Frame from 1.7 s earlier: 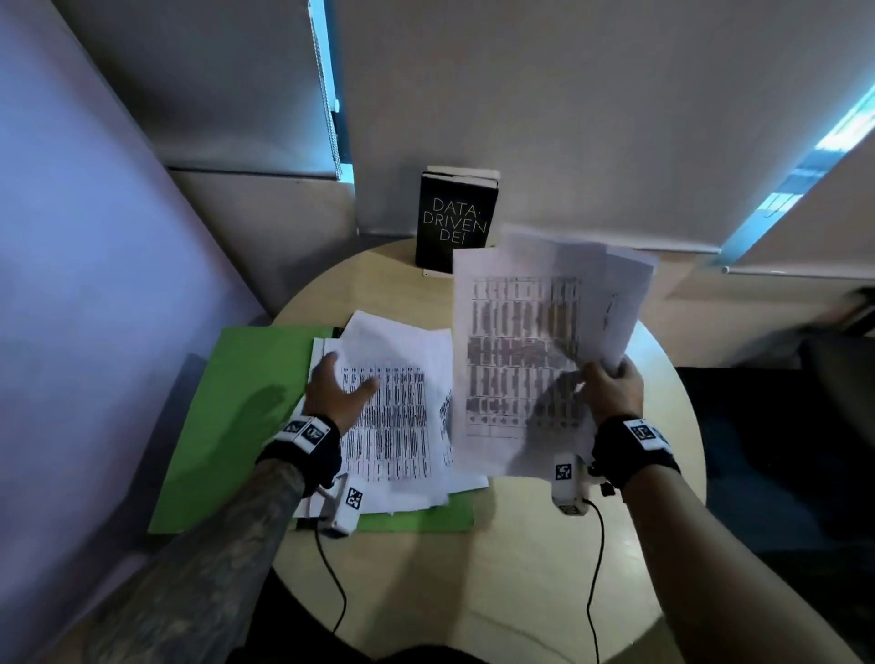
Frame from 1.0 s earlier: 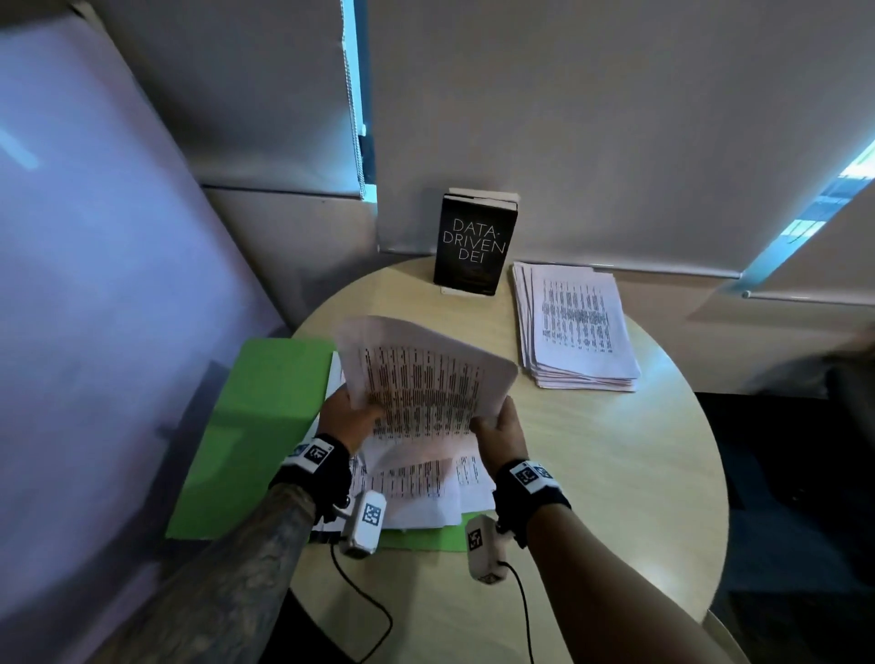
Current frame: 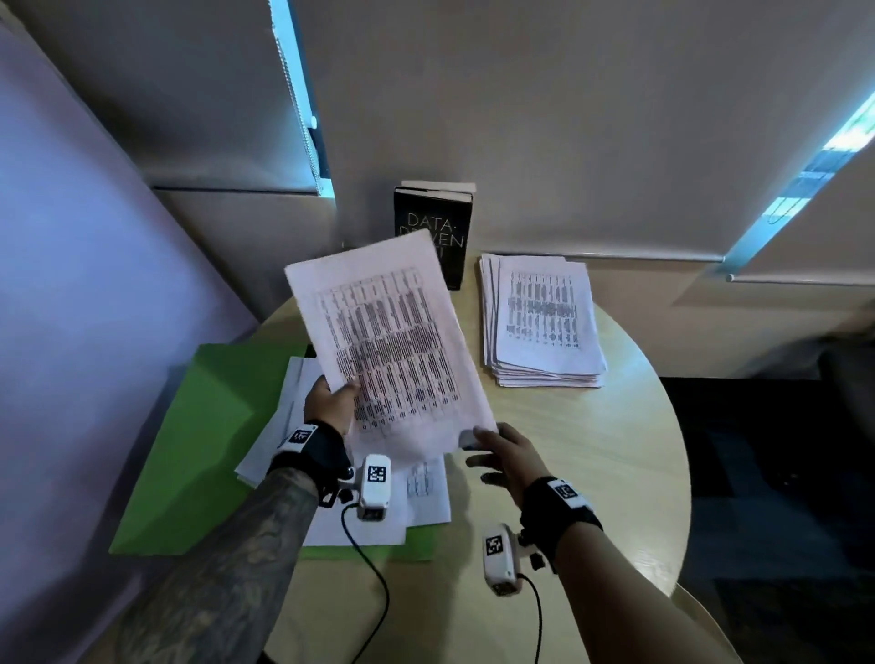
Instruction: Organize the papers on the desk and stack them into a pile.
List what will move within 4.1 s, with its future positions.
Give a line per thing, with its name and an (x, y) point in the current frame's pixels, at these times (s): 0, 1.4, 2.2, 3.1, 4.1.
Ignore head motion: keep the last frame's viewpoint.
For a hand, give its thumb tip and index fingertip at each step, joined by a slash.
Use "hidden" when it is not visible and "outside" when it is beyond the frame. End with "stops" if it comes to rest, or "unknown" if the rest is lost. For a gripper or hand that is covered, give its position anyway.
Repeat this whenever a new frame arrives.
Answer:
sheaf of printed papers: (390, 348) (351, 445) (372, 454) (396, 460) (360, 386)
left hand: (356, 378)/(350, 377) (259, 535)/(251, 543) (318, 461)/(312, 454) (335, 470)/(331, 444) (301, 395)/(301, 379)
right hand: (473, 432)/(476, 438) (496, 408)/(499, 418) (409, 460)/(434, 458) (450, 462)/(448, 460) (419, 408)/(422, 380)

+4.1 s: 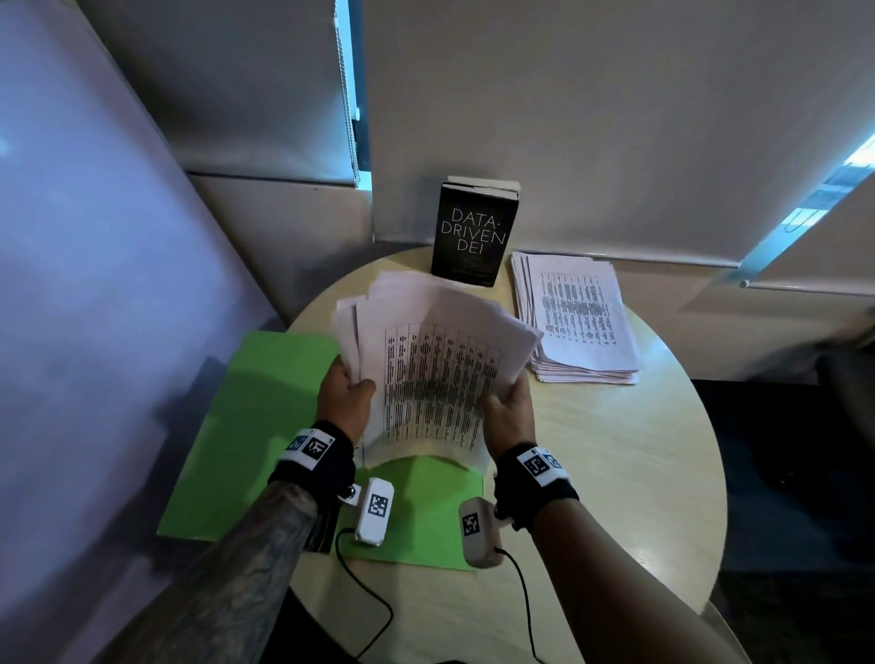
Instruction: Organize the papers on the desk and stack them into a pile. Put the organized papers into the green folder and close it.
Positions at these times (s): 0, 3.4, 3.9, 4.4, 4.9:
thick stack of printed papers: (577, 315) hidden hidden hidden (507, 416)

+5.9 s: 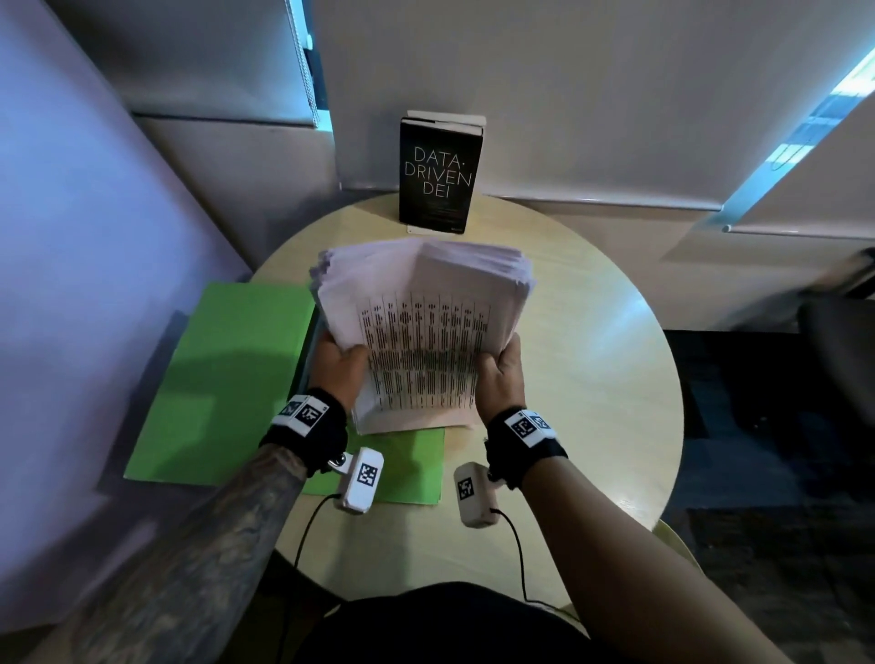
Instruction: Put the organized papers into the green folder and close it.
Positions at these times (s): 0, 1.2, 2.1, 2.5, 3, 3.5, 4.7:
thick stack of printed papers: (424, 335) (429, 287) (443, 354) (416, 300) (390, 273) (394, 387) (392, 374)
green folder: (267, 390) (267, 390) (267, 390) (267, 390) (267, 390) (285, 392) (301, 380)
left hand: (365, 343)/(364, 325) (320, 257)/(279, 206) (364, 379)/(359, 361) (334, 351)/(331, 331) (353, 364)/(354, 350) (209, 415)/(182, 406) (162, 406)/(160, 406)
right hand: (484, 356)/(487, 341) (522, 260)/(521, 247) (522, 386)/(524, 370) (526, 289)/(528, 282) (405, 347)/(420, 328) (441, 410)/(454, 404) (559, 471)/(568, 458)

